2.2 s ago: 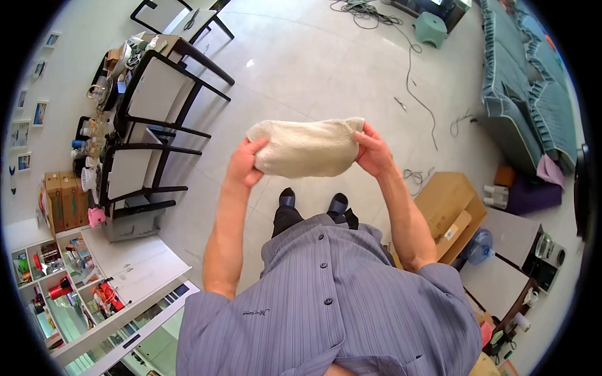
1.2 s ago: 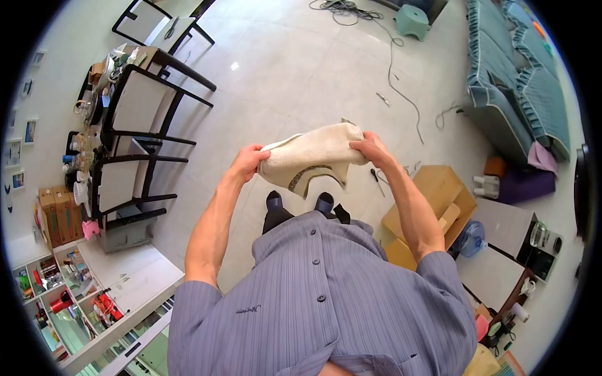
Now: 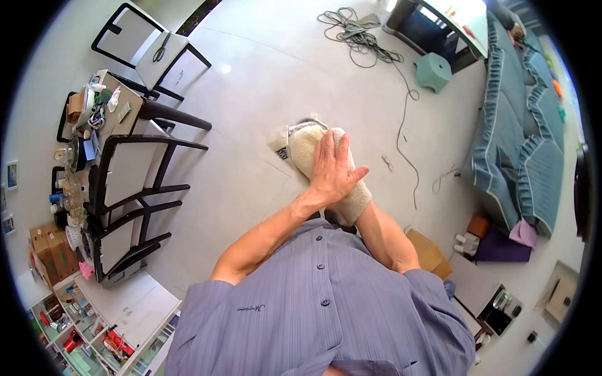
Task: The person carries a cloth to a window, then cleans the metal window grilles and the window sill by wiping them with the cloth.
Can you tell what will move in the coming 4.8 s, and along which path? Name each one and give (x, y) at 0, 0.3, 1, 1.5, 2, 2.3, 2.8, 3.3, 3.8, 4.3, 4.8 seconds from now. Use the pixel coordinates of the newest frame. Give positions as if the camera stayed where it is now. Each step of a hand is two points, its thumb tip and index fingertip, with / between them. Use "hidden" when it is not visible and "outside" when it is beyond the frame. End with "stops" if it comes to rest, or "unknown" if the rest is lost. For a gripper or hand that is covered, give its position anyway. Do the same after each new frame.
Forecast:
cream towel with dark patterned stripe: (318, 164) (325, 104) outside outside outside outside outside outside outside outside outside
left hand: (364, 164)/(340, 132) (329, 72)/(332, 72) outside outside outside outside outside outside (134, 6)/(135, 6) (113, 0)/(114, 1) (114, 8)/(115, 8)
right hand: (331, 151)/(315, 151) (341, 90)/(321, 86) outside outside outside outside outside outside outside outside outside

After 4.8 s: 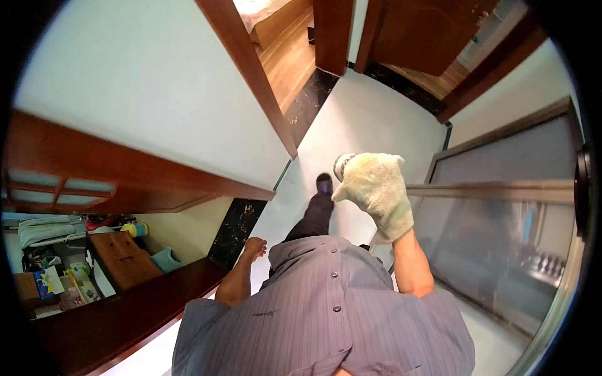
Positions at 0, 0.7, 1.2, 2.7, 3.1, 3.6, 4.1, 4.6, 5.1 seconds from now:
cream towel with dark patterned stripe: (375, 191) (350, 44) outside outside outside outside outside outside outside
left hand: (267, 242)/(266, 244) (314, 83)/(314, 88) (279, 74)/(281, 75) (242, 18)/(243, 20) (251, 5)/(250, 5) outside outside (239, 2)/(239, 4) outside
right hand: (356, 189)/(353, 182) (338, 44)/(335, 43) outside outside outside outside outside outside outside

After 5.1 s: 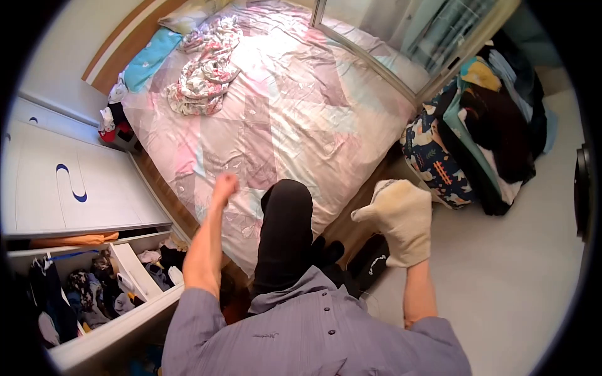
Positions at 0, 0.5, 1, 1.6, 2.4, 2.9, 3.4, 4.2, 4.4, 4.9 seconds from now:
cream towel with dark patterned stripe: (400, 219) outside outside hidden hidden hidden hidden hidden hidden hidden
left hand: (236, 179)/(237, 181) (245, 122)/(246, 129) (167, 103)/(168, 110) (180, 43)/(182, 45) outside unknown
right hand: (380, 213)/(377, 202) outside outside unknown

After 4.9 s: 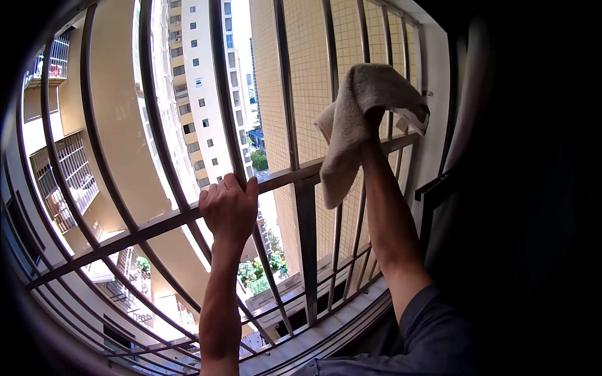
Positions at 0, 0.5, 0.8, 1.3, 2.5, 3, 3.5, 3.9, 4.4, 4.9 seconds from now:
cream towel with dark patterned stripe: (359, 115) (312, 44) (326, 93) (354, 110) (365, 131) (387, 90) (392, 78) (390, 124) (406, 105) (408, 120)
right hand: (325, 96)/(337, 79) outside (319, 50)/(329, 34) (365, 85)/(378, 72) (364, 114)/(371, 105) (386, 60)/(390, 58) (381, 43)/(385, 32) (391, 101)/(388, 102) (402, 70)/(404, 67) unknown

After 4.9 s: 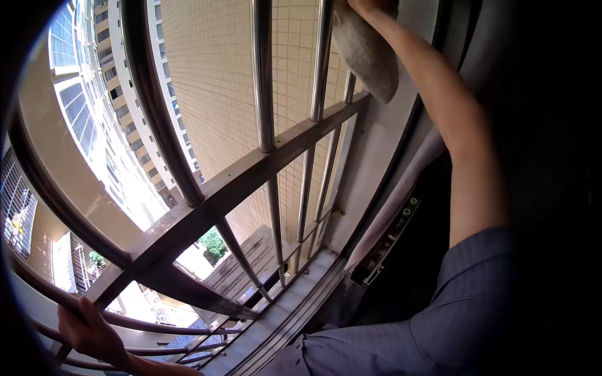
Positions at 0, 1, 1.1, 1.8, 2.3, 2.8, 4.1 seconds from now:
cream towel with dark patterned stripe: (353, 79) (353, 134) (349, 148) (310, 187) (279, 203) (217, 250) (153, 339)

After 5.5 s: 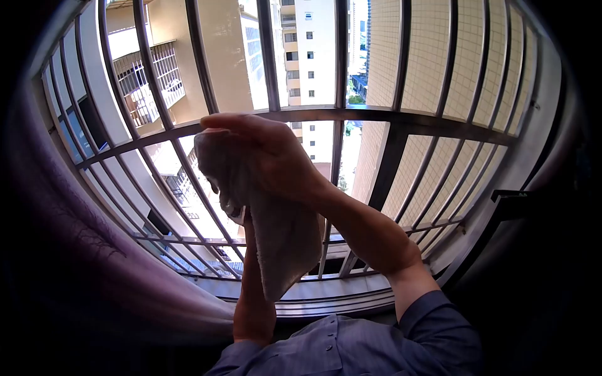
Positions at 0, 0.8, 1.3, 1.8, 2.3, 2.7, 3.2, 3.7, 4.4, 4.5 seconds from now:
cream towel with dark patterned stripe: (271, 214) (202, 188) (276, 215) (260, 247) (238, 165) (252, 56) (243, 1) (256, 149) (303, 137) (299, 141)
left hand: (267, 197)/(266, 186) (226, 201)/(220, 167) (276, 198)/(258, 175) (243, 199)/(229, 182) (282, 156)/(253, 132) (277, 39)/(254, 20) (258, 2)/outside (279, 147)/(267, 130) (324, 117)/(312, 101) (317, 119)/(304, 103)
right hand: (230, 149)/(208, 134) (318, 97)/(343, 68) (274, 155)/(276, 145) (220, 185)/(216, 173) (330, 77)/(350, 57) (329, 79)/(346, 61) (326, 82)/(349, 59) (362, 67)/(349, 67) (351, 70)/(344, 71) (346, 73)/(344, 72)

